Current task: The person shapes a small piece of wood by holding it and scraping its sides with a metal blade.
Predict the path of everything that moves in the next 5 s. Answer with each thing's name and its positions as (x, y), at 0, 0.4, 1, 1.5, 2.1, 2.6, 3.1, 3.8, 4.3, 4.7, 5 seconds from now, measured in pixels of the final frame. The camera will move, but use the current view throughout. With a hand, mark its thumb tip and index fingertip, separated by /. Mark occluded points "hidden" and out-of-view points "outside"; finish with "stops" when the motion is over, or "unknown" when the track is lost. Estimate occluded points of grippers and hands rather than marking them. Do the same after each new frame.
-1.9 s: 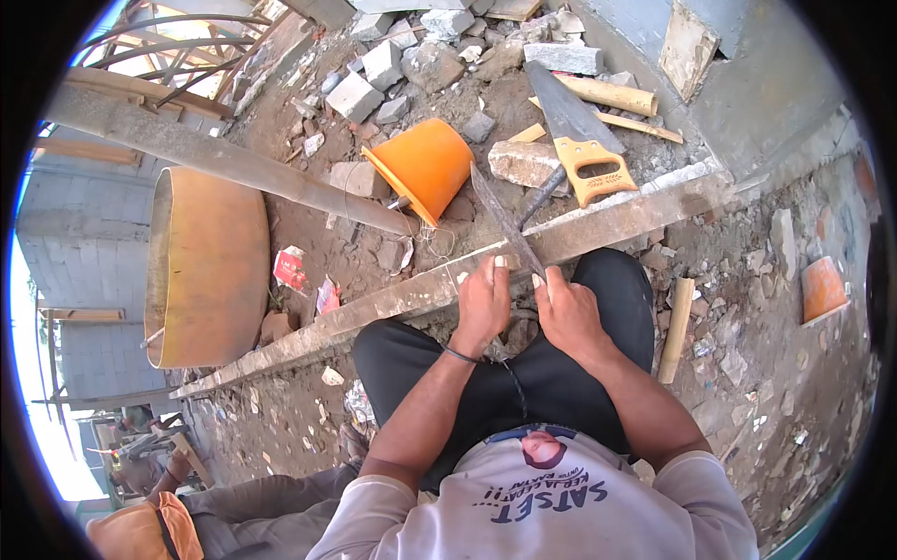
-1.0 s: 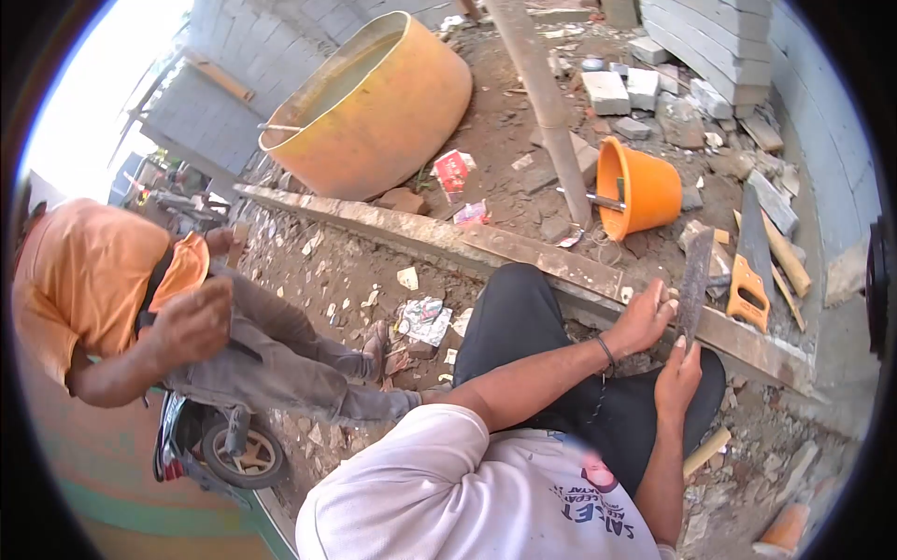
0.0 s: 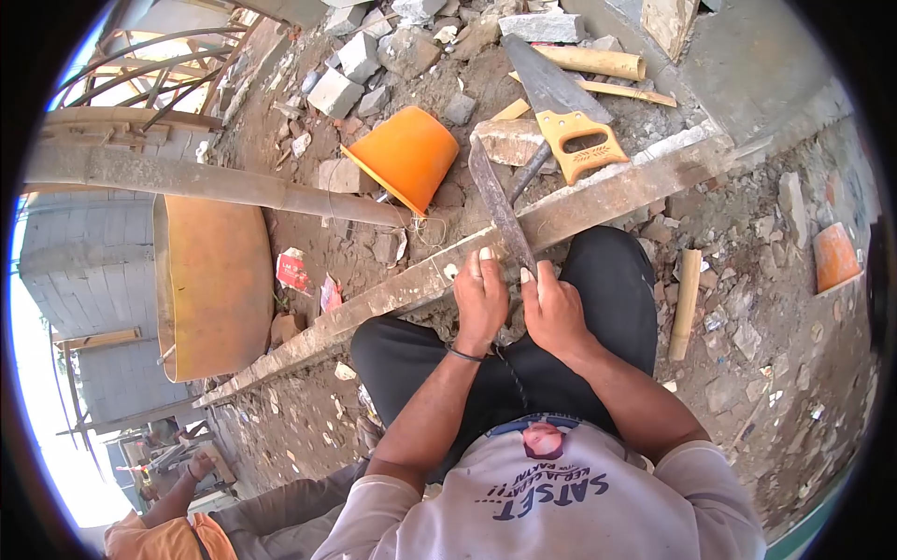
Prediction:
metal machete blade: (500, 207) (506, 193) (514, 226) (511, 215) (332, 290) (368, 331) (302, 329) (229, 324) stops
small piece of wood: (489, 252) (489, 251) (486, 257) (493, 267) hidden hidden (477, 345) (496, 341) (503, 339) stops
left hand: (487, 250)/(493, 267) (485, 253)/(492, 270) (484, 253)/(488, 259) (485, 270)/(491, 260) (498, 310)/(510, 312) (504, 312)/(511, 311) (492, 350)/(491, 348) (510, 348)/(504, 342) (516, 348)/(510, 339) stops
right hand: (523, 274)/(535, 278) (532, 273)/(545, 277) (539, 275)/(535, 287) (521, 274)/(519, 293) (290, 426)/(315, 431) (290, 460)/(309, 451) (451, 239)/(464, 212) (512, 199)/(536, 198) stops

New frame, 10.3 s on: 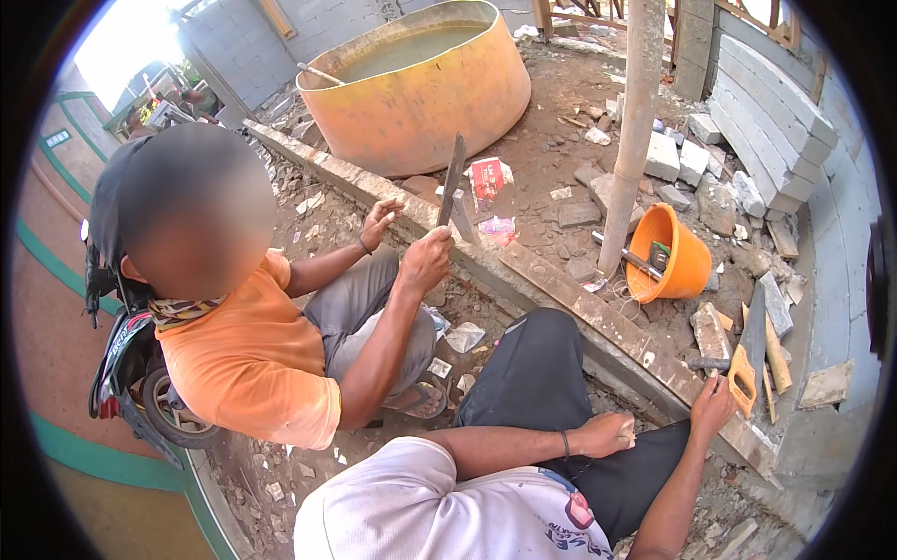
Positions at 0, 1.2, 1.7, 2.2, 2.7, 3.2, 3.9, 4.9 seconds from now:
metal machete blade: (451, 182) (451, 182) (451, 182) (451, 182) (615, 317) (679, 326) (694, 424) (706, 384)
small piece of wood: (626, 430) (627, 431) (627, 430) (629, 427) (628, 425) (637, 398) (672, 367) (675, 369)
left hand: (631, 443)/(627, 432) (631, 443)/(626, 433) (632, 444)/(627, 433) (634, 441)/(627, 433) (631, 437)/(624, 432) (632, 401)/(643, 396) (669, 360)/(672, 362) (679, 368)/(672, 368)

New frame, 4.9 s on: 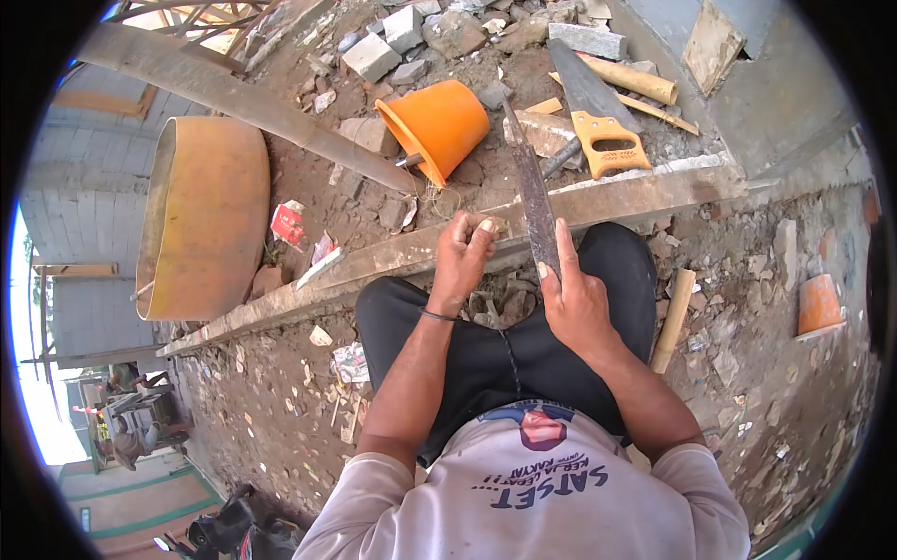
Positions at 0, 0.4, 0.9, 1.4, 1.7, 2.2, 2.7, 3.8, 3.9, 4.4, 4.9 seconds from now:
metal machete blade: (537, 203) (540, 189) (509, 219) (551, 157) (528, 173) (501, 208) (528, 167) (554, 133) (494, 197) (519, 233) (547, 226)
left hand: (490, 223)/(490, 226) (487, 224)/(489, 228) (488, 222)/(491, 229) (486, 223)/(490, 228) (486, 223)/(489, 226) (485, 221)/(488, 227) (482, 221)/(487, 225) (482, 221)/(487, 226) (482, 219)/(486, 225) (466, 243)/(472, 230) (488, 225)/(489, 218)
right hand: (542, 276)/(560, 221) (541, 270)/(553, 216) (539, 276)/(542, 219) (542, 250)/(555, 189) (545, 253)/(557, 192) (540, 260)/(547, 203) (545, 246)/(559, 183) (537, 243)/(554, 178) (529, 269)/(522, 213) (531, 259)/(532, 258) (550, 266)/(563, 225)

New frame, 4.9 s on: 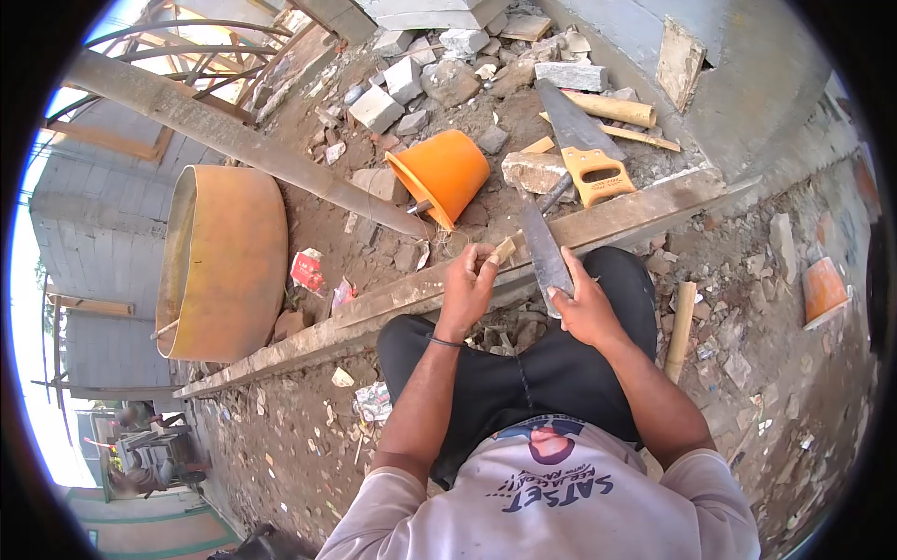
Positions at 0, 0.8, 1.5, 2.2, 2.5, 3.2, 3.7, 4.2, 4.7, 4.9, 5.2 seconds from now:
metal machete blade: (545, 256) (530, 240) (539, 232) (549, 216) (542, 264) (550, 256) (548, 251) (537, 254) (550, 223) (532, 248) (526, 243)
left hand: (493, 260)/(494, 254) (509, 243)/(512, 251) (509, 242)/(512, 251) (509, 242)/(510, 251) (508, 241)/(509, 250) (510, 243)/(513, 243) (510, 243)/(512, 244) (510, 243)/(511, 249) stops
right hand: (550, 291)/(559, 253) (555, 296)/(557, 248) (563, 292)/(573, 244) (557, 289)/(569, 241) (549, 295)/(547, 282) (559, 285)/(547, 270) (549, 281)/(548, 258) (548, 293)/(558, 247) (558, 286)/(570, 233) (555, 300)/(557, 248) (559, 296)/(563, 243)

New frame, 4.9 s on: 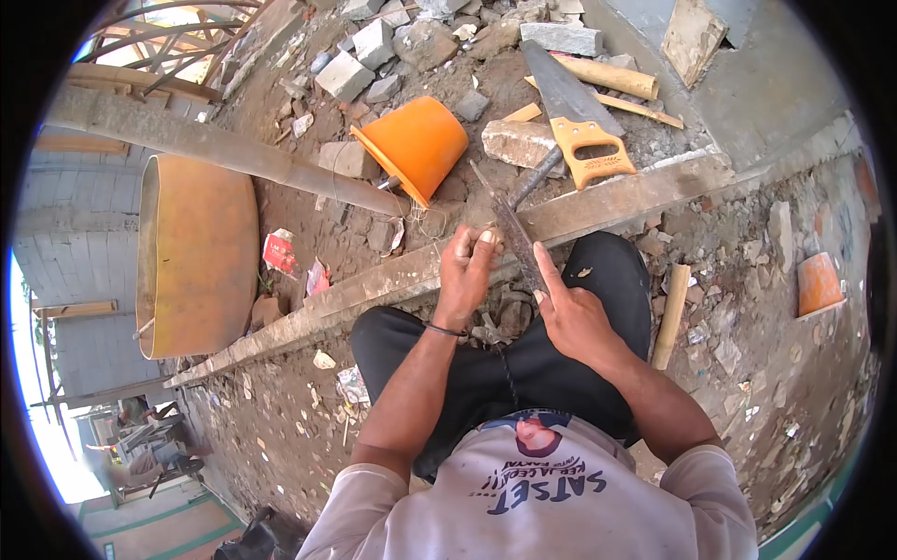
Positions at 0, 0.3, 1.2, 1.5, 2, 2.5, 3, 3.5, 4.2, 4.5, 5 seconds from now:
metal machete blade: (517, 241) (511, 236) (552, 203) (560, 188) (519, 222) (515, 217) (525, 255) (539, 268) (541, 266) (545, 277) (531, 266)
small piece of wood: (492, 234) (492, 234) (494, 235) (495, 233) (494, 234) (494, 233) (495, 239) (490, 244) (493, 252) (486, 241) (490, 234)
left hand: (490, 233)/(492, 242) (490, 233)/(493, 242) (488, 231)/(491, 241) (489, 232)/(491, 242) (491, 226)/(492, 238) (488, 233)/(491, 244) (489, 234)/(490, 239) (484, 240)/(487, 244) (497, 279)/(491, 226) (481, 257)/(474, 236) (492, 235)/(490, 237)
right hand: (544, 299)/(546, 242) (548, 297)/(555, 238) (553, 290)/(572, 227) (555, 287)/(569, 221) (553, 293)/(550, 232) (555, 287)/(558, 220) (548, 306)/(550, 242) (558, 298)/(549, 247) (587, 308)/(542, 264) (565, 309)/(553, 251) (559, 321)/(561, 267)

